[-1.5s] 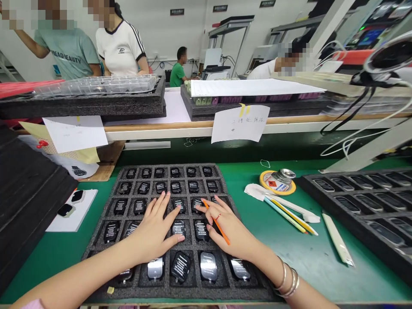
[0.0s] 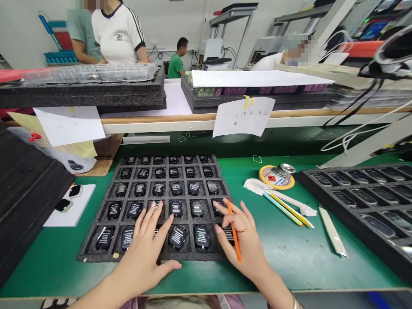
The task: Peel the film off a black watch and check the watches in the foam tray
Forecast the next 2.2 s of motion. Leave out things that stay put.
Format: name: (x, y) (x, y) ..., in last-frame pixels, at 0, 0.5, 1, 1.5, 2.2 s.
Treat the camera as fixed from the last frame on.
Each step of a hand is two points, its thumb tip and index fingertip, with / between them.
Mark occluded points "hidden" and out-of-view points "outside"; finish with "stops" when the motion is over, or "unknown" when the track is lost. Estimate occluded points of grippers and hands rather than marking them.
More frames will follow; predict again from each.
orange stick tool: (234, 230) (217, 232) (241, 234) (242, 274) (265, 277)
left hand: (171, 251)/(175, 216) (180, 239)/(176, 209) (174, 250)/(177, 224) (169, 257)/(175, 237) (168, 255)/(174, 237)
right hand: (219, 226)/(225, 229) (209, 233)/(212, 236) (227, 229)/(232, 235) (226, 262)/(232, 271) (246, 259)/(252, 273)

